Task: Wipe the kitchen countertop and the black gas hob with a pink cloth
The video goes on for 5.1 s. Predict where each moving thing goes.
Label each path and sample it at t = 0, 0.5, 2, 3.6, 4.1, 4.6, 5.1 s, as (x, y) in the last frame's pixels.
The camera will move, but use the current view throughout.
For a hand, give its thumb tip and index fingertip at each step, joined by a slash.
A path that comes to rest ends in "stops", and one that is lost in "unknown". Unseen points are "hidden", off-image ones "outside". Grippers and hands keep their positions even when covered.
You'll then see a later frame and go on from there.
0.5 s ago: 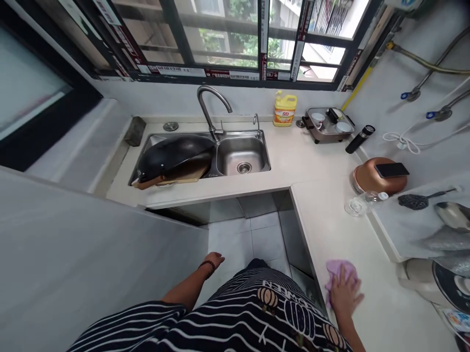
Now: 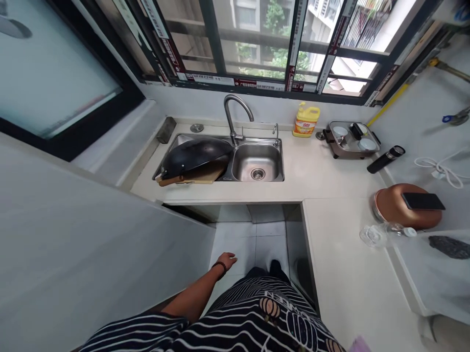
pink cloth: (339, 274) (333, 242) (253, 189) (331, 229) (327, 229) (333, 238) (342, 243)
left hand: (240, 257)/(237, 256) (237, 262)/(237, 260) (206, 237)/(206, 238) (334, 223)/(329, 221) (329, 221)/(328, 223) (340, 235)/(336, 237) (356, 242)/(342, 239)

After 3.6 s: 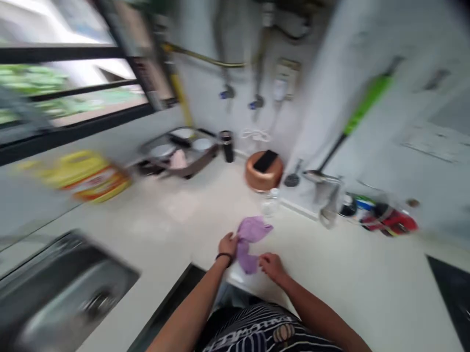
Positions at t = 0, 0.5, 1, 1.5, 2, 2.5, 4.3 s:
pink cloth: (250, 240) (246, 244) (254, 250) (256, 256) (248, 253) (243, 258) (214, 250)
left hand: (245, 234)/(243, 234) (241, 238)/(243, 237) (255, 241)/(256, 244) (261, 245)/(255, 250) (253, 256)/(245, 254) (252, 253)/(247, 252) (207, 237)/(206, 243)
right hand: (258, 256)/(258, 262) (310, 274)/(324, 271) (293, 260)/(293, 260) (270, 246)/(266, 247) (247, 247)/(253, 251) (245, 248)/(249, 249) (221, 273)/(223, 268)

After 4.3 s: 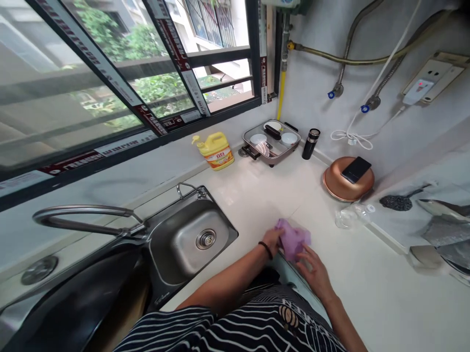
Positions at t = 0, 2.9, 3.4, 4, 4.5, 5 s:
pink cloth: (292, 239) (290, 170) (312, 173) (313, 202) (318, 207) (325, 210)
left hand: (289, 225)/(285, 229) (295, 176)/(297, 169) (315, 181)/(318, 174) (318, 213)/(324, 206) (325, 214)/(330, 208) (331, 217)/(338, 212)

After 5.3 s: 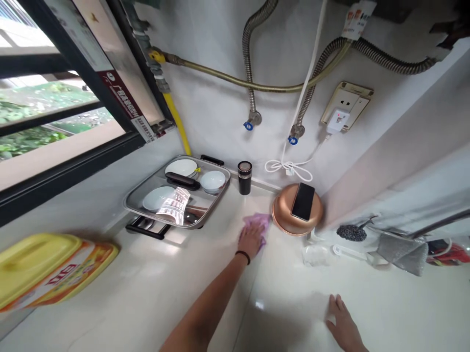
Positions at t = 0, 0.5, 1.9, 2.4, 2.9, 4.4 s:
pink cloth: (255, 230) (240, 255) (271, 283) (127, 293) (186, 335) (332, 309)
left hand: (260, 238)/(264, 227) (253, 261)/(254, 247) (276, 298)/(280, 280) (147, 287)/(141, 275) (205, 335)/(195, 314) (330, 329)/(340, 319)

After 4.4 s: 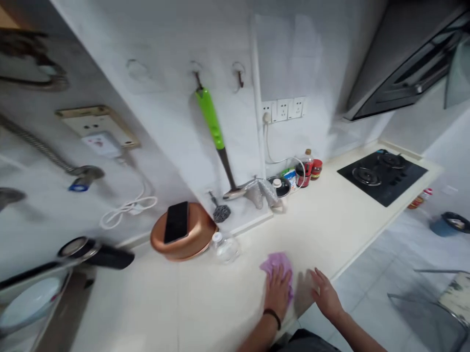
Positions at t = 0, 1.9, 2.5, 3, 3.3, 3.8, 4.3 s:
pink cloth: (278, 272) outside (212, 288) (149, 293) (146, 296) (239, 245) (228, 329)
clear plastic bottle: (225, 247) (200, 345) (270, 245) stops
left hand: (283, 287)/(286, 272) outside (227, 297)/(226, 284) (166, 290)/(162, 282) (167, 290)/(162, 285) (247, 251)/(249, 241) (230, 351)/(239, 326)
right hand: (314, 290)/(308, 272) (194, 325)/(202, 312) (266, 254)/(280, 237) (294, 281)/(304, 262) (299, 304)/(307, 287) (310, 314)/(310, 298) (319, 329)/(314, 312)

